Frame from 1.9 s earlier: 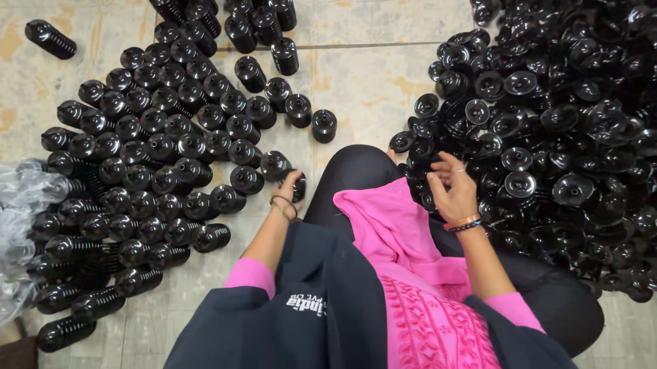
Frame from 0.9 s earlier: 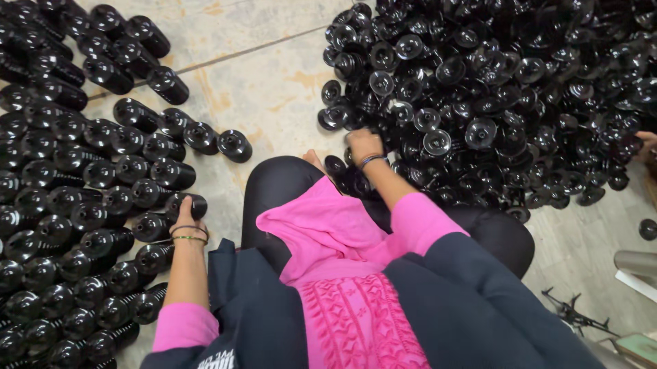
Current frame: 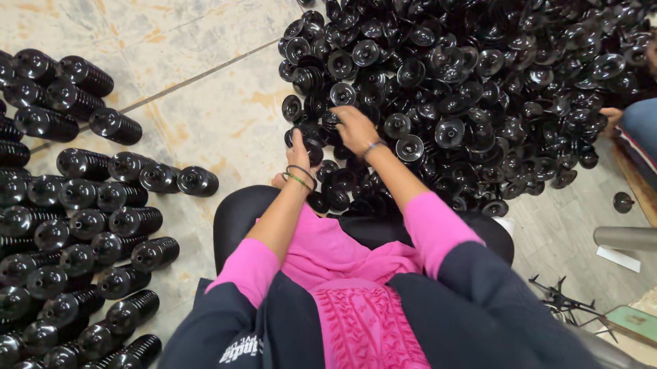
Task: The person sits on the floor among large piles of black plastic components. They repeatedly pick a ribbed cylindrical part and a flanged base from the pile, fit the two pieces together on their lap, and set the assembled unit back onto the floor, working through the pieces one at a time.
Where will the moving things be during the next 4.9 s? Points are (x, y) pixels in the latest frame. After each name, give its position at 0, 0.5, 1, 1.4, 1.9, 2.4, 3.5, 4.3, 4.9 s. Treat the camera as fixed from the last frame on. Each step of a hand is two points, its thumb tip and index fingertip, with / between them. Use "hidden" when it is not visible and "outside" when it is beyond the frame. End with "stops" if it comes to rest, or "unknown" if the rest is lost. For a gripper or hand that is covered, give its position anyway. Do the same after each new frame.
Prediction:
ribbed stack of black plastic discs: (311, 154) (321, 155) (317, 159) (317, 163) (323, 167) (338, 173) (326, 165) (340, 173) (337, 172)
left hand: (300, 126)/(312, 137) (322, 140)/(317, 144) (319, 142)/(314, 130) (318, 135)/(320, 144) (325, 136)/(329, 150) (333, 147)/(339, 166) (333, 151)/(329, 148) (348, 173)/(346, 159) (331, 144)/(344, 157)
right hand: (337, 121)/(330, 105) (353, 129)/(353, 106) (380, 171)/(385, 151) (366, 205)/(361, 192) (359, 174)/(365, 162) (354, 177)/(351, 164) (393, 127)/(394, 120) (362, 173)/(359, 169) (359, 173)/(357, 168)

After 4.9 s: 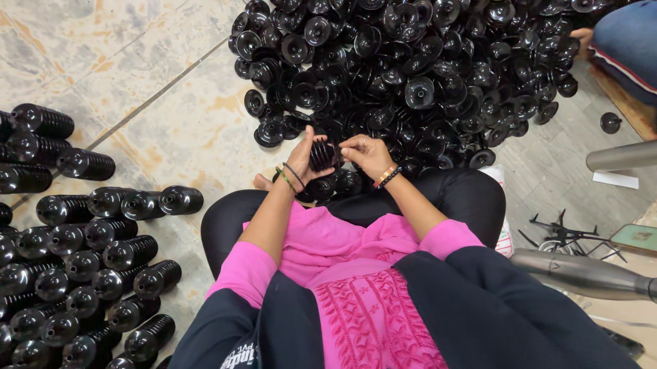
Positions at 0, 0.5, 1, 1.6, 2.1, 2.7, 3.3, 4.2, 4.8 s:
ribbed stack of black plastic discs: (322, 155) (322, 156) (310, 150) (327, 152) (315, 149) (316, 150) (313, 145) (304, 146) (320, 147)
left hand: (308, 127)/(326, 138) (327, 147)/(325, 140) (313, 134)/(307, 133) (329, 144)/(327, 135) (323, 142)/(315, 132) (320, 144)/(312, 136) (320, 140)/(309, 130) (308, 133)/(299, 130) (317, 139)/(314, 131)
right hand: (344, 151)/(341, 146) (337, 149)/(334, 143) (351, 119)/(362, 111) (354, 144)/(348, 140) (357, 126)/(360, 114) (340, 148)/(345, 144) (340, 120)/(341, 112) (386, 139)/(376, 125) (344, 148)/(340, 134)

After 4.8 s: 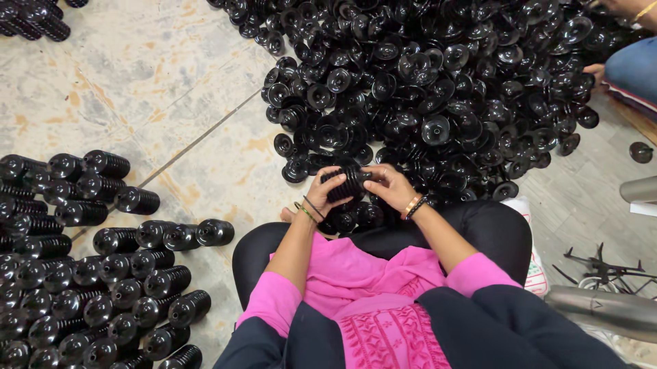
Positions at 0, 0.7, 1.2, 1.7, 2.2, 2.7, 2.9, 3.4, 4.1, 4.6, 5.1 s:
ribbed stack of black plastic discs: (344, 183) (320, 194) (216, 269) (202, 263) stops
ribbed stack of black plastic discs: hidden hidden hidden hidden hidden hidden hidden hidden (330, 196) (350, 209) (337, 197)
left hand: (341, 176)/(338, 169) (323, 214)/(312, 171) (239, 263)/(202, 258) (229, 252)/(194, 262) outside outside outside (364, 208)/(341, 181) (322, 172)/(332, 175) (351, 193)/(356, 188) (328, 170)/(344, 177)
right hand: (367, 184)/(363, 171) (334, 182)/(330, 175) (380, 182)/(380, 169) (383, 162)/(393, 136) (394, 165)/(400, 140) (390, 161)/(393, 151) (391, 167)/(392, 156) (378, 186)/(374, 177) (363, 176)/(368, 170) (352, 202)/(347, 198) (385, 181)/(390, 159)

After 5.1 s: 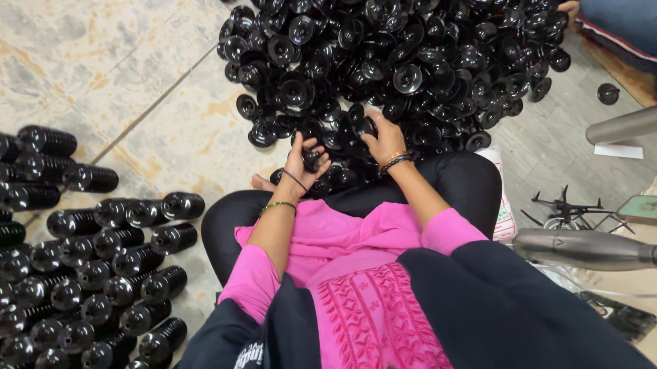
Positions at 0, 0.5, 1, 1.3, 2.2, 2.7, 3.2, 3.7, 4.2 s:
ribbed stack of black plastic discs: (311, 159) (312, 157) (325, 163) (328, 170) (326, 155) (305, 143) (274, 138) (306, 145) (285, 138)
left hand: (298, 131)/(317, 138) (302, 131)/(319, 134) (316, 135)/(327, 140) (325, 143)/(329, 151) (314, 134)/(325, 139) (309, 135)/(299, 130) (267, 122)/(263, 128) (303, 132)/(299, 126) (286, 118)/(281, 124)
right hand: (359, 139)/(363, 115) (355, 136)/(358, 120) (334, 160)/(331, 152) (333, 169)/(329, 160) (338, 155)/(332, 142) (334, 145)/(333, 140) (321, 125)/(323, 117) (319, 137)/(313, 131) (319, 138)/(308, 132)

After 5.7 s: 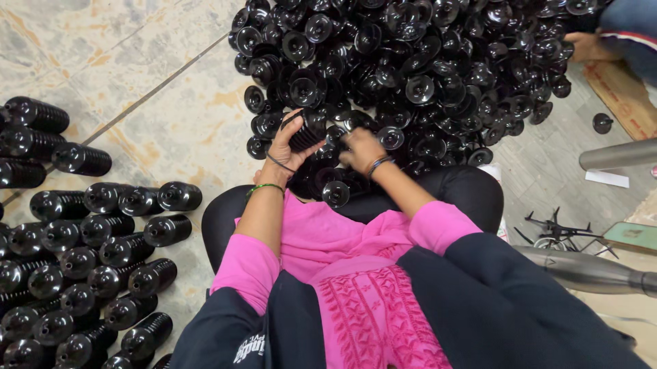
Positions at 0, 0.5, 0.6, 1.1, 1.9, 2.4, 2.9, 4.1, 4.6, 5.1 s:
ribbed stack of black plastic discs: (305, 129) (314, 131) (312, 132) (318, 137) (325, 141) (326, 142) (295, 169) (172, 261) stops
left hand: (298, 120)/(301, 110) (301, 122)/(306, 112) (303, 125)/(307, 115) (322, 137)/(313, 122) (328, 138)/(321, 125) (333, 143)/(324, 125) (309, 186)/(288, 142) (346, 309)/(351, 282) outside (292, 133)/(282, 135)
right hand: (346, 152)/(347, 136) (348, 130)/(345, 115) (338, 136)/(335, 121) (352, 136)/(348, 130) (357, 146)/(352, 135) (354, 146)/(350, 139) (319, 152)/(310, 140) (292, 174)/(272, 163) (360, 138)/(361, 133) (313, 170)/(305, 156)

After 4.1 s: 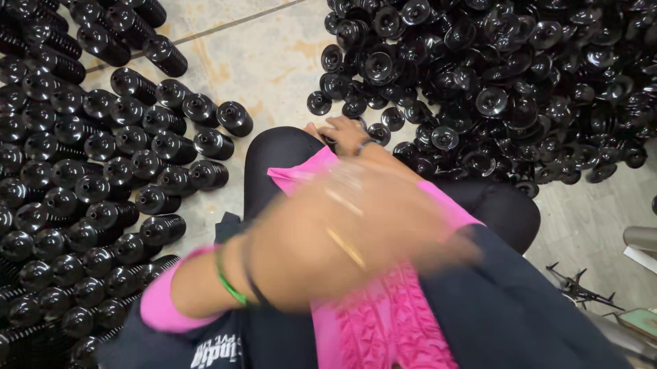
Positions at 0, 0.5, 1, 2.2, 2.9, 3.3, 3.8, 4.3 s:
short stack of black plastic discs: hidden hidden hidden (373, 135) (379, 135) (380, 135) (380, 135) (333, 110)
left hand: (379, 250)/(394, 226) outside (356, 103)/(344, 104) (367, 129)/(367, 136) (373, 136)/(375, 139) (374, 135)/(380, 138) (380, 139)/(373, 131) (342, 79)/(331, 86)
right hand: (336, 145)/(323, 128) (413, 134)/(416, 130) (363, 144)/(360, 127) (380, 140)/(382, 129) (390, 140)/(392, 130) (391, 140)/(392, 131) (388, 137)/(385, 132) (354, 108)/(362, 105)

